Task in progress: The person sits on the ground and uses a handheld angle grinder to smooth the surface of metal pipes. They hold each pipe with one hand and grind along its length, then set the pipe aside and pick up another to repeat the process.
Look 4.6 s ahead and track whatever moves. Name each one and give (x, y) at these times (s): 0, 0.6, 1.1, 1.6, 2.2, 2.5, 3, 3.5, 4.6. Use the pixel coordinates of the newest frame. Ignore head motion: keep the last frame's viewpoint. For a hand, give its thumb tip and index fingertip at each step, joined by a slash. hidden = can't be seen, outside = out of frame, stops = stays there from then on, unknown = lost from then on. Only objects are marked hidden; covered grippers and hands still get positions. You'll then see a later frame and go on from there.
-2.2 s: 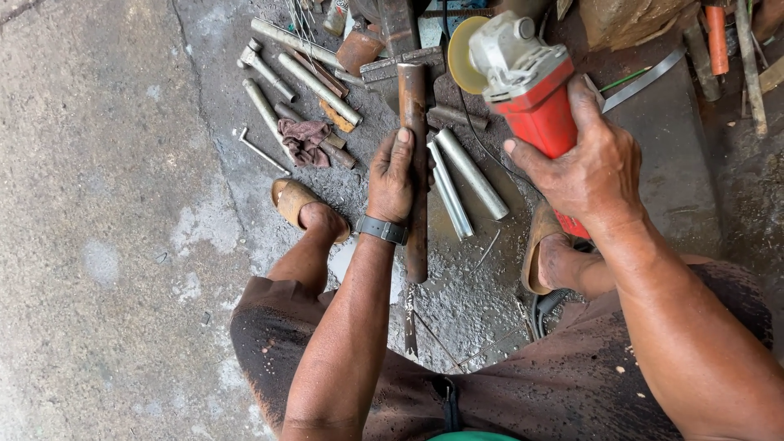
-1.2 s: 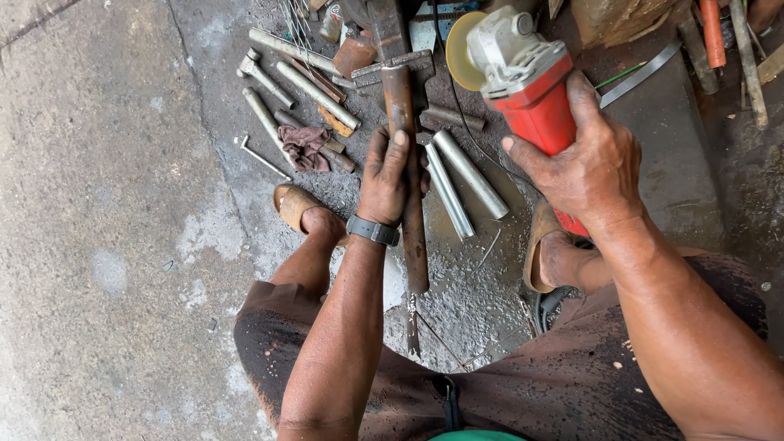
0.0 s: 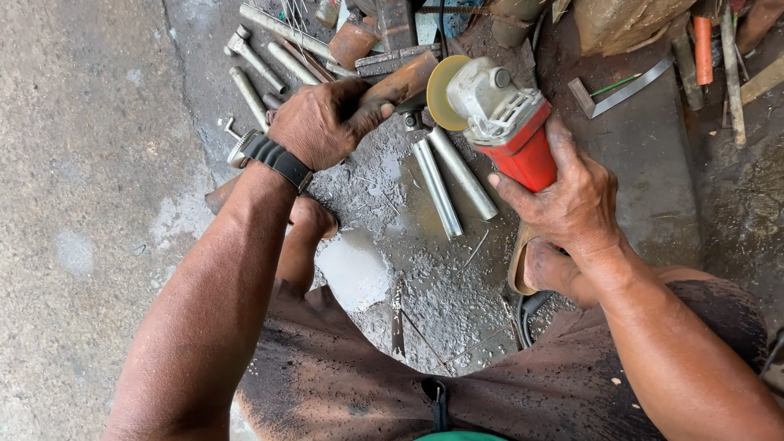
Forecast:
red angle grinder: (512, 137) (507, 142) (514, 142) (540, 133) (520, 126) (513, 125) (576, 118) (546, 123) (505, 136)
long rusty metal pipe: (322, 132) (317, 132) (317, 136) (329, 146) (355, 138) (357, 139) (300, 96) (299, 63) (285, 69)
left hand: (390, 107)/(367, 109) (394, 111)/(361, 110) (390, 114)/(364, 103) (395, 127)/(372, 92) (394, 107)/(381, 113) (389, 98)/(378, 128) (235, 37)/(283, 42) (196, 45)/(248, 59) (197, 31)/(234, 50)
right hand: (496, 180)/(550, 111) (496, 183)/(547, 114) (501, 181)/(552, 113) (522, 176)/(563, 107) (499, 168)/(548, 96) (494, 165)/(546, 94) (544, 140)/(586, 92) (519, 163)/(568, 111) (492, 178)/(544, 123)

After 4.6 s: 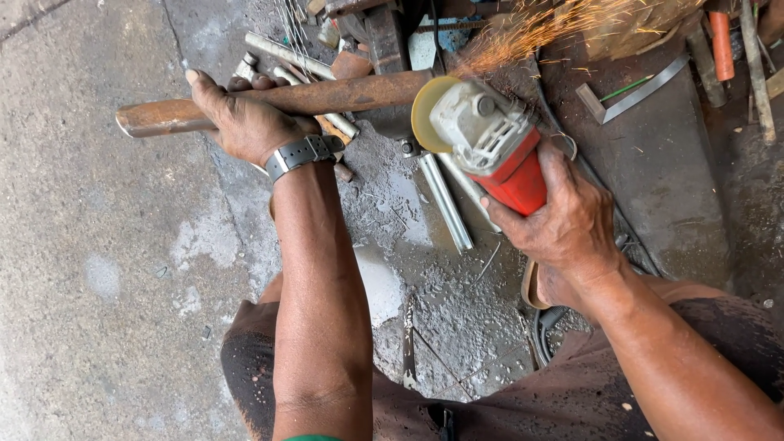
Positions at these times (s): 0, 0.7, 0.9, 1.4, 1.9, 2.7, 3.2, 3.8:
red angle grinder: (500, 156) (511, 153) (513, 149) (506, 152) (523, 176) (505, 159) (518, 158) (544, 166)
long rusty metal pipe: (277, 103) (268, 101) (263, 100) (258, 100) (276, 97) (258, 97) (260, 105) (258, 104)
left hand: (190, 75)/(227, 89) (180, 71)/(212, 80) (179, 72)/(216, 87) (173, 67)/(206, 75) (198, 69)/(220, 90) (190, 64)/(211, 83) (191, 72)/(222, 84) (175, 84)/(194, 70)
right hand: (489, 198)/(539, 142) (494, 197)/(544, 139) (494, 197)/(541, 139) (493, 196)/(538, 140) (504, 218)/(556, 178) (492, 204)/(536, 156) (498, 207)/(545, 159) (518, 204)/(567, 173)

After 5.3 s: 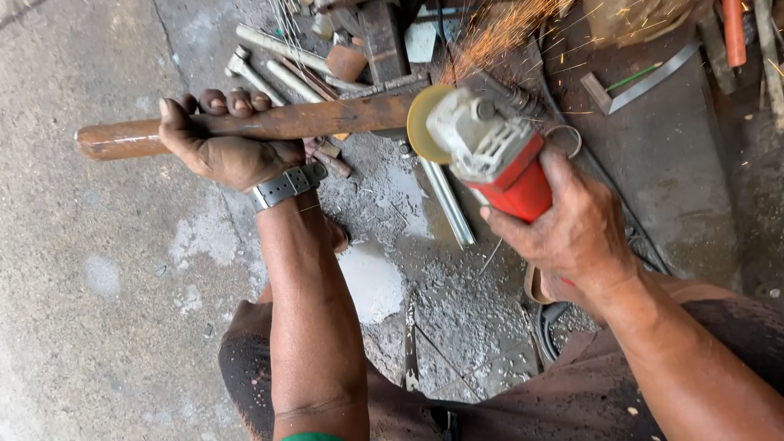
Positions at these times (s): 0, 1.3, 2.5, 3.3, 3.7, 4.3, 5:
red angle grinder: (501, 165) (499, 174) (479, 220) (510, 176) (492, 173) (495, 194) (497, 166)
long rusty metal pipe: (250, 126) (252, 125) (262, 135) (249, 119) (243, 121) (246, 123) (233, 118)
left hand: (168, 110)/(200, 114) (169, 115)/(189, 107) (180, 119)/(201, 102) (158, 89)/(205, 102) (169, 89)/(198, 102) (174, 95)/(201, 106) (168, 92)/(194, 97)
right hand: (490, 218)/(530, 168) (489, 219)/(528, 159) (479, 249)/(500, 200) (494, 218)/(543, 167) (484, 208)/(529, 151) (488, 225)/(521, 171) (483, 209)/(526, 152)

